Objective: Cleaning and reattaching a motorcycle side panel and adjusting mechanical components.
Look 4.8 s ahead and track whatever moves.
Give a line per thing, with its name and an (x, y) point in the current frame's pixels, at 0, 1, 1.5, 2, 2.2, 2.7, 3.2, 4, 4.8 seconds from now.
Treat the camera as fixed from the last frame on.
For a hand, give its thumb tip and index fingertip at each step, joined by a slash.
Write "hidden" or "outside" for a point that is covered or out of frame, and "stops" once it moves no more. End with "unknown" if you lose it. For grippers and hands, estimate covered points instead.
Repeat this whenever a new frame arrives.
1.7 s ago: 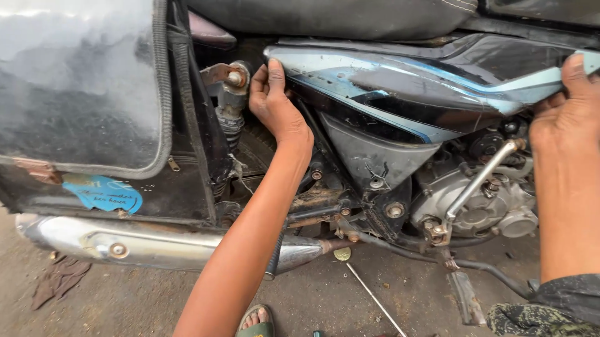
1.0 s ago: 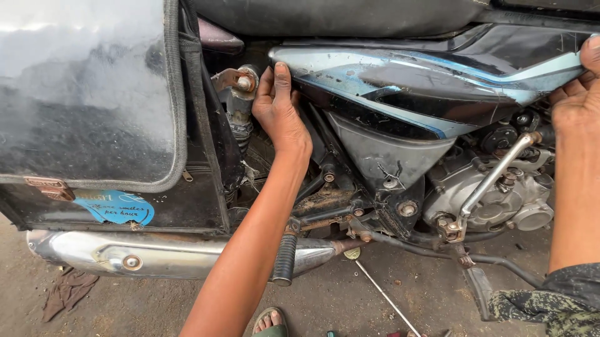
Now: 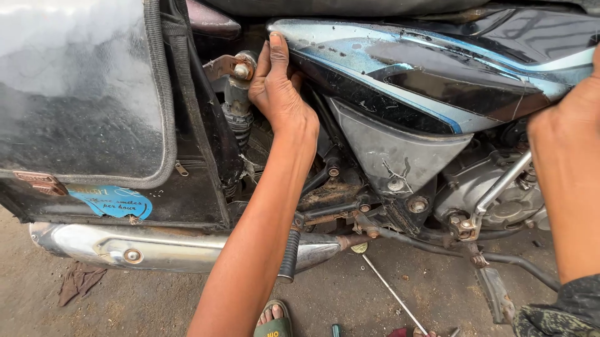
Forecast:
black and blue motorcycle side panel: (427, 82) (432, 71) (434, 76) (439, 76) (437, 78) (421, 83) (418, 89) (425, 84) (395, 79)
left hand: (279, 39)/(277, 34) (278, 36)/(282, 30) (287, 42)/(298, 49) (283, 43)/(297, 41) (293, 40)/(304, 45) (274, 40)/(292, 67) (271, 47)/(292, 63) (298, 45)/(302, 55) (297, 54)/(298, 61)
right hand: outside outside/(582, 19) outside outside outside outside/(597, 38) outside outside (448, 3)/(422, 20)

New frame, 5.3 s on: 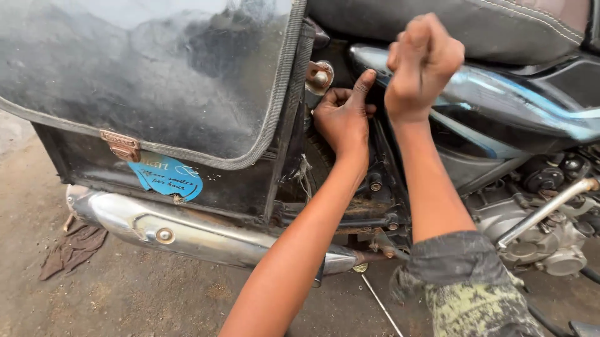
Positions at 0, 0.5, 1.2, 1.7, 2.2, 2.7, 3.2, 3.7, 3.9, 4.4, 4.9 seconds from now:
black and blue motorcycle side panel: (469, 110) (472, 112) (467, 119) (444, 120) hidden hidden hidden (420, 184) stops
small metal bolt with washers: hidden hidden hidden hidden hidden hidden hidden hidden (372, 322) (377, 323) (379, 302)
left hand: (369, 72)/(361, 91) (374, 73)/(366, 99) (422, 157)/(367, 90) (414, 207)/(416, 139) (407, 205)/(408, 189) (336, 292)/(343, 285) (352, 292)/(354, 285) (351, 295)/(350, 292) (354, 290)/(353, 289) (374, 318)/(376, 314) (376, 299)/(378, 294)
right hand: (439, 34)/(417, 59) (581, 114)/(548, 113) (554, 128)/(552, 98) (561, 133)/(556, 133) (455, 279)/(452, 275) outside/(383, 331) (380, 332)/(382, 330) (373, 321)/(375, 318) (370, 320)/(371, 318) (382, 323)/(382, 319) (383, 300)/(382, 293)

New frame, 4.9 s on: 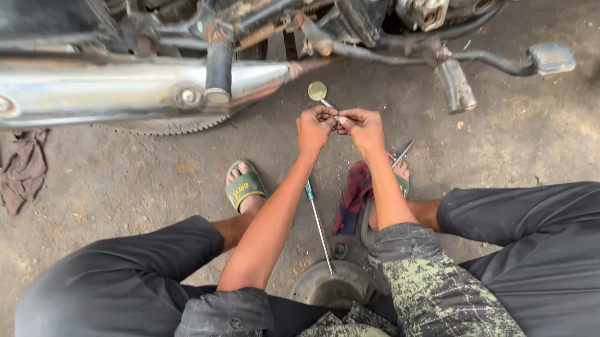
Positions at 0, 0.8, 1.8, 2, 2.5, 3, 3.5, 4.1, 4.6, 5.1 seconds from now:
red and navy checked rag: (353, 197) (359, 190) (251, 143) stops
metal T-handle socket wrench: (399, 157) (399, 157) (379, 117) (384, 140) stops
small metal bolt with washers: (337, 119) hidden hidden hidden (349, 145) (337, 137) (328, 120) outside outside outside
left hand: (333, 116)/(335, 111) (358, 182)/(355, 176) (335, 165)/(342, 151) (336, 159)/(342, 155) (345, 145)/(346, 142) (333, 138)/(334, 131) (328, 118)/(333, 115) outside outside outside
right hand: (342, 116)/(340, 110) (374, 152)/(370, 150) (403, 134)/(406, 133) (372, 146)/(373, 141) (352, 145)/(352, 139) (343, 138)/(341, 133) (335, 123)/(333, 115) outside outside outside

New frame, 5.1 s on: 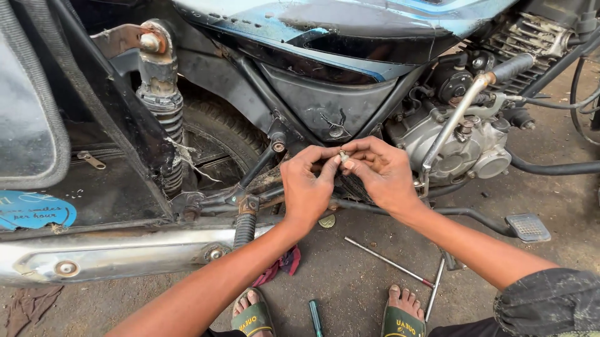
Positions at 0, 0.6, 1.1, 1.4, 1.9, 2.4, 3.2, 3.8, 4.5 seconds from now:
small metal bolt with washers: (343, 157) (342, 165) (345, 167) (344, 167) (344, 167) (347, 169) (353, 171) (356, 174) (361, 170)
left hand: (334, 156)/(336, 150) (336, 166)/(339, 153) (338, 167)/(338, 159) (337, 168)/(341, 157) (338, 163)/(340, 153) (340, 171)/(343, 157) (347, 175)/(349, 162) (350, 178)/(352, 165) (350, 175)/(354, 162)
right hand: (347, 162)/(345, 148) (353, 164)/(347, 156) (356, 166)/(351, 160) (354, 169)/(350, 165) (353, 170)/(352, 157) (353, 176)/(353, 163) (359, 156)/(366, 184) (368, 164)/(370, 197) (367, 176)/(370, 165)

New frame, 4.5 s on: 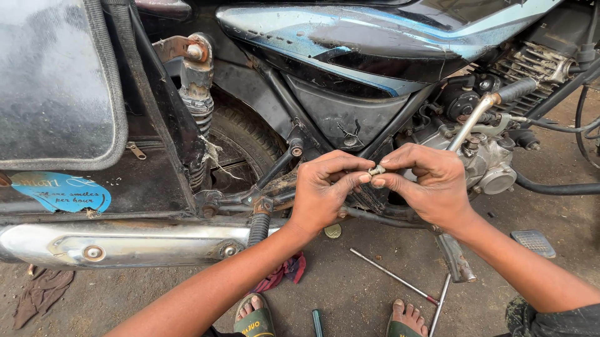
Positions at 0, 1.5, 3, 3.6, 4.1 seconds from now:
small metal bolt with washers: (376, 171) (380, 180) (390, 181) (397, 190) (394, 184)
left hand: (366, 176)/(370, 164) (368, 179)/(378, 168) (379, 184)/(383, 166) (388, 194)/(391, 178) (386, 191)/(388, 172)
right hand: (382, 177)/(385, 168) (386, 184)/(380, 173) (399, 190)/(388, 174) (408, 181)/(405, 207) (403, 191)/(396, 177)

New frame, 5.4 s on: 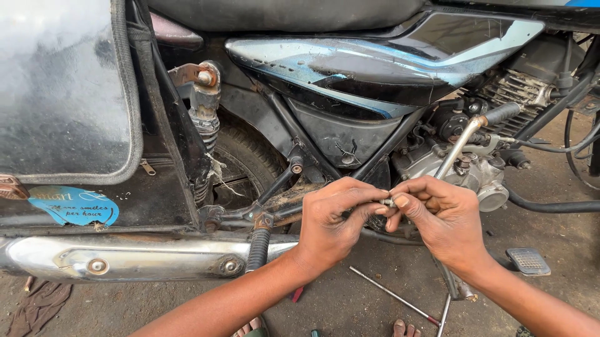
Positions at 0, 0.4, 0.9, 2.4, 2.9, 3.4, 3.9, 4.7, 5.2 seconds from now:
small metal bolt with washers: (388, 202) (390, 202) (395, 207) (391, 207) (394, 212) (394, 207) (382, 208) (352, 190) (342, 166)
left hand: (379, 205)/(385, 190) (383, 207)/(388, 192) (387, 214)/(390, 199) (384, 217)/(389, 200) (392, 219)/(391, 205) (385, 207)/(391, 187) (378, 212)/(378, 207) (347, 190)/(353, 183) (339, 168)/(341, 163)
right hand: (402, 199)/(393, 196) (397, 209)/(391, 197) (402, 200)/(391, 218) (396, 217)/(404, 208) (397, 203)/(397, 235) (397, 217)/(398, 199) (404, 231)/(388, 204) (357, 199)/(360, 189) (346, 169)/(348, 160)

